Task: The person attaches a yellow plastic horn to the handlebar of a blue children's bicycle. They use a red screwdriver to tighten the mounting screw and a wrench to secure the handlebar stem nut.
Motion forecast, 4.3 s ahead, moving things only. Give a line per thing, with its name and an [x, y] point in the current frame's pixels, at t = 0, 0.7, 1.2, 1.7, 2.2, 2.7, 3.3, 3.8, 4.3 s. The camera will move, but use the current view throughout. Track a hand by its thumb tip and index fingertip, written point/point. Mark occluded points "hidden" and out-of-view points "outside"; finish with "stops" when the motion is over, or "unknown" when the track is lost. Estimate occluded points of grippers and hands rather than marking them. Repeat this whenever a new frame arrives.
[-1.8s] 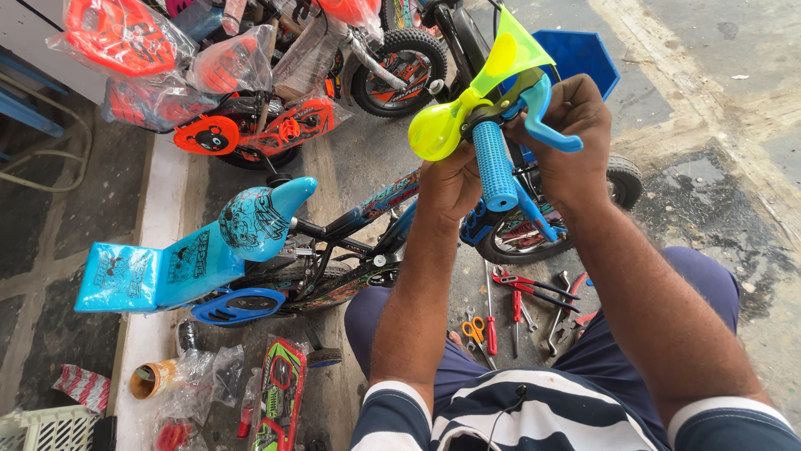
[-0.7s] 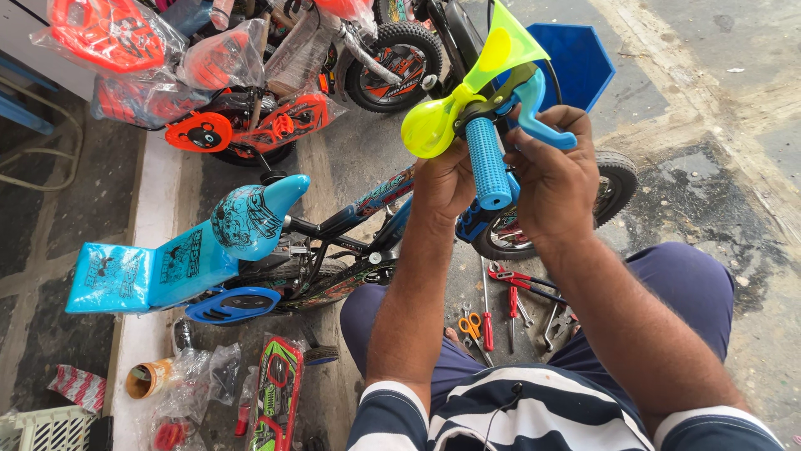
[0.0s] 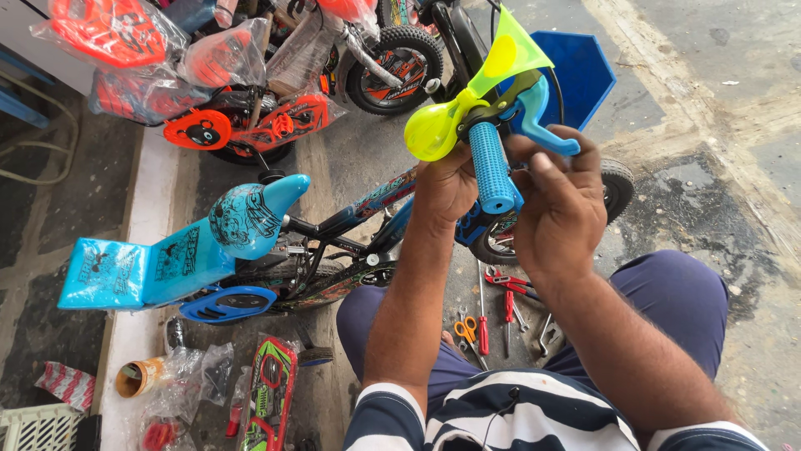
blue children's bicycle: [373, 223] [375, 223] [374, 225] [377, 219] [387, 207] [393, 203] [450, 200] [471, 183] [491, 167]
yellow plastic horn: [471, 95] [471, 101] [469, 103] [462, 103] [504, 46] [498, 28] [507, 50] [490, 81] [476, 108]
left hand: [467, 143]/[471, 113] [468, 146]/[474, 118] [468, 149]/[477, 124] [458, 154]/[454, 139] [457, 184]/[425, 172] [492, 74]/[481, 31] [515, 76]/[528, 20] unknown
right hand: [534, 161]/[553, 126] [534, 158]/[551, 126] [532, 160]/[542, 130] [472, 191]/[505, 157] [608, 3]/outside [505, 127]/[535, 64] [574, 185]/[570, 170] [582, 295]/[585, 290] [490, 367]/[486, 345]

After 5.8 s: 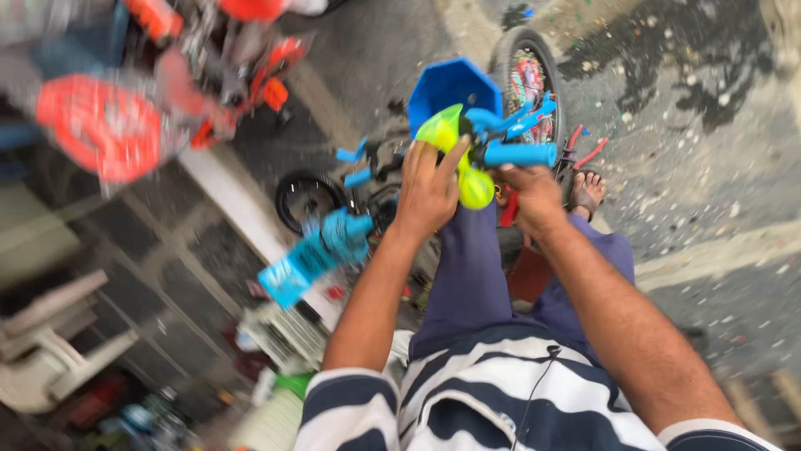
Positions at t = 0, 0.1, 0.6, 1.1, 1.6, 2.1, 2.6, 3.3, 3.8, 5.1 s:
blue children's bicycle: [419, 188] [413, 180] [437, 194] [469, 158] [491, 134] [520, 132] [522, 128] [516, 130] [512, 134] [505, 144]
yellow plastic horn: [458, 157] [459, 154] [463, 184] [446, 186] [439, 141] [454, 141] [458, 139] [457, 146] [451, 157] [456, 162]
red-handled screwdriver: [511, 200] [502, 195] [514, 196] [494, 188] [492, 178] [500, 174] [505, 169] [480, 172] [460, 170] [476, 185]
left hand: [451, 170]/[465, 133] [457, 182]/[468, 142] [484, 190]/[508, 148] [445, 181]/[461, 162] [437, 131]/[459, 106] [449, 119]/[473, 92] [450, 121]/[473, 95] [451, 128]/[476, 107] [442, 142]/[460, 114] [448, 137]/[478, 113]
right hand: [499, 162]/[492, 151] [495, 161]/[489, 151] [490, 180]/[491, 171] [478, 181]/[484, 167] [512, 200]/[511, 178] [531, 191]/[530, 173] [532, 192]/[536, 173] [507, 177]/[495, 178] [485, 181]/[480, 180] [494, 190]/[486, 195]

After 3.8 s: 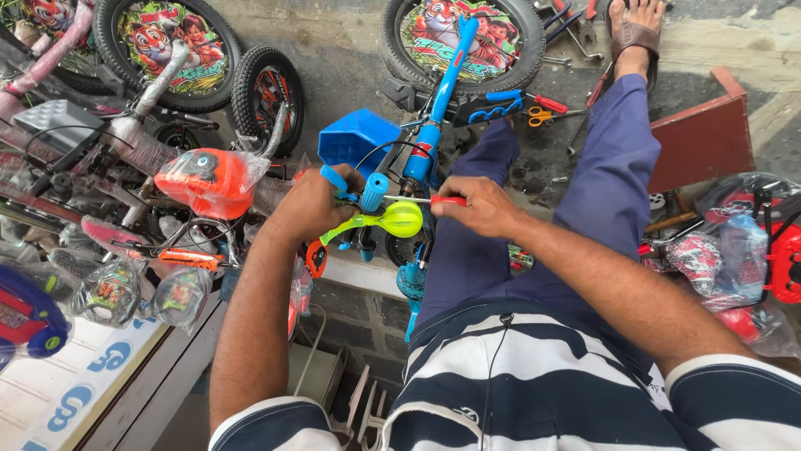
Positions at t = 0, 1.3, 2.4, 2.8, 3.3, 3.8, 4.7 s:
blue children's bicycle: [419, 163] [417, 176] [418, 173] [418, 176] [414, 176] [415, 175] [423, 184]
yellow plastic horn: [373, 220] [384, 219] [386, 222] [388, 224] [385, 227] [385, 227] [401, 230]
red-handled screwdriver: [428, 200] [443, 208] [443, 213] [448, 213] [445, 213] [438, 210] [427, 172]
left hand: [355, 217]/[359, 186] [366, 205]/[372, 174] [369, 209]/[373, 177] [372, 211]/[378, 181] [369, 215]/[373, 183] [372, 216]/[378, 186] [387, 249]/[353, 249]
right hand: [436, 207]/[443, 202] [446, 212]/[452, 215] [449, 221]/[455, 215] [452, 217]/[458, 218] [448, 220]/[454, 215] [441, 226]/[448, 208] [411, 203]/[403, 199]

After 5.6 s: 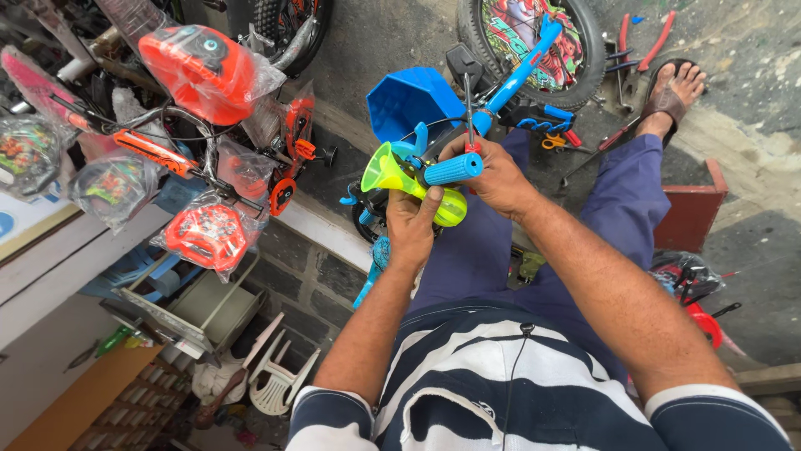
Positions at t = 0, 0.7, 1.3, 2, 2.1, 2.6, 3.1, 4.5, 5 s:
blue children's bicycle: [461, 140] [471, 140] [473, 135] [468, 140] [468, 141] [466, 143] [471, 143] [485, 130] [472, 138]
yellow plastic horn: [413, 185] [405, 169] [405, 168] [400, 175] [399, 178] [396, 180] [398, 178] [435, 165] [434, 172]
red-handled screwdriver: [471, 129] [475, 196] [475, 192] [468, 197] [466, 198] [469, 199] [462, 193] [497, 186] [502, 189]
left hand: [439, 190]/[426, 166] [400, 164]/[404, 146] [395, 164]/[399, 144] [392, 172]/[394, 151] [390, 174]/[394, 152] [388, 175]/[393, 154] [392, 168]/[399, 158] [439, 164]/[444, 162] [443, 171]/[449, 164]
right hand: [445, 171]/[445, 161] [483, 216]/[479, 188] [482, 209]/[478, 184] [475, 214]/[471, 189] [472, 215]/[469, 190] [473, 213]/[473, 187] [470, 206]/[469, 200] [501, 193]/[504, 195] [505, 196]/[509, 195]

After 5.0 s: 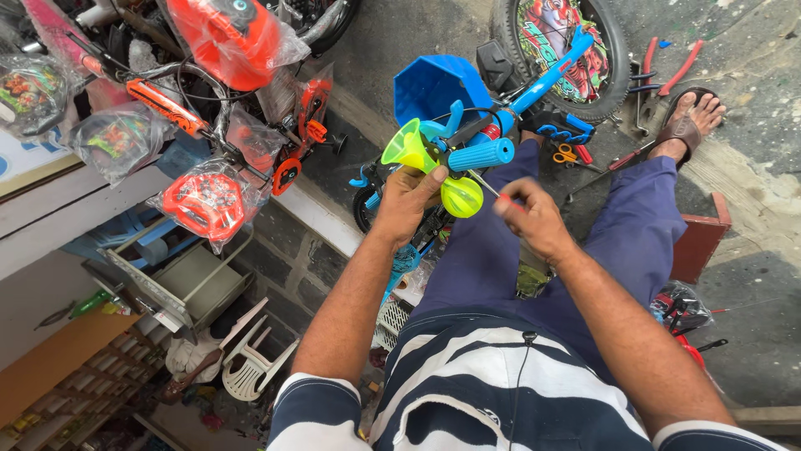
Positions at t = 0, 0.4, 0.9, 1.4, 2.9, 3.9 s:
yellow plastic horn: [433, 170] [433, 173] [432, 168] [433, 171] [404, 185] [404, 185]
left hand: [441, 171]/[448, 163] [441, 171]/[447, 164] [437, 167]/[446, 161] [440, 169]/[447, 164] [437, 142]/[443, 143] [420, 158]/[432, 137]
right hand: [500, 202]/[503, 202] [501, 198]/[501, 205] [499, 204]/[497, 208] [501, 197]/[493, 212] [491, 221]/[500, 202] [495, 210]/[492, 194]

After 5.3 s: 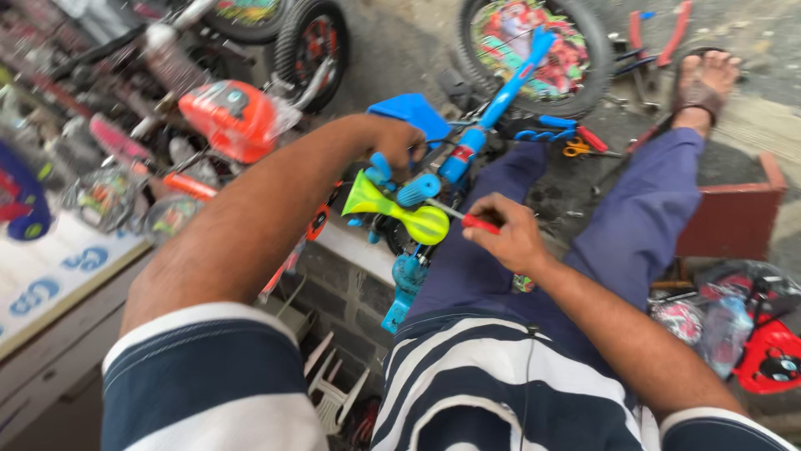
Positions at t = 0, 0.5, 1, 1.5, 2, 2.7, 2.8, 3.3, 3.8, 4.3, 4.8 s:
blue children's bicycle: [453, 165] [445, 177] [442, 176] [440, 176] [442, 177] [441, 173] [440, 174] [444, 173] [456, 161] [455, 167] [457, 169]
red-handled screwdriver: [463, 218] [459, 227] [455, 229] [453, 225] [456, 226] [455, 220] [455, 224] [456, 226] [462, 221] [470, 236] [464, 227]
left hand: [398, 186]/[412, 164] [401, 188]/[413, 171] [397, 186]/[410, 172] [392, 186]/[405, 172] [395, 188]/[410, 173] [394, 185]/[405, 170] [394, 182]/[406, 171] [392, 188]/[388, 180] [401, 195]/[399, 189] stops
right hand: [470, 234]/[477, 213] [463, 236]/[466, 215] [459, 238]/[458, 222] [456, 234]/[458, 217] [456, 234]/[460, 215] [458, 230]/[464, 211] [457, 231]/[461, 216] [459, 241]/[463, 221] [468, 225]/[467, 212] [466, 233]/[461, 228] [467, 236]/[471, 220]

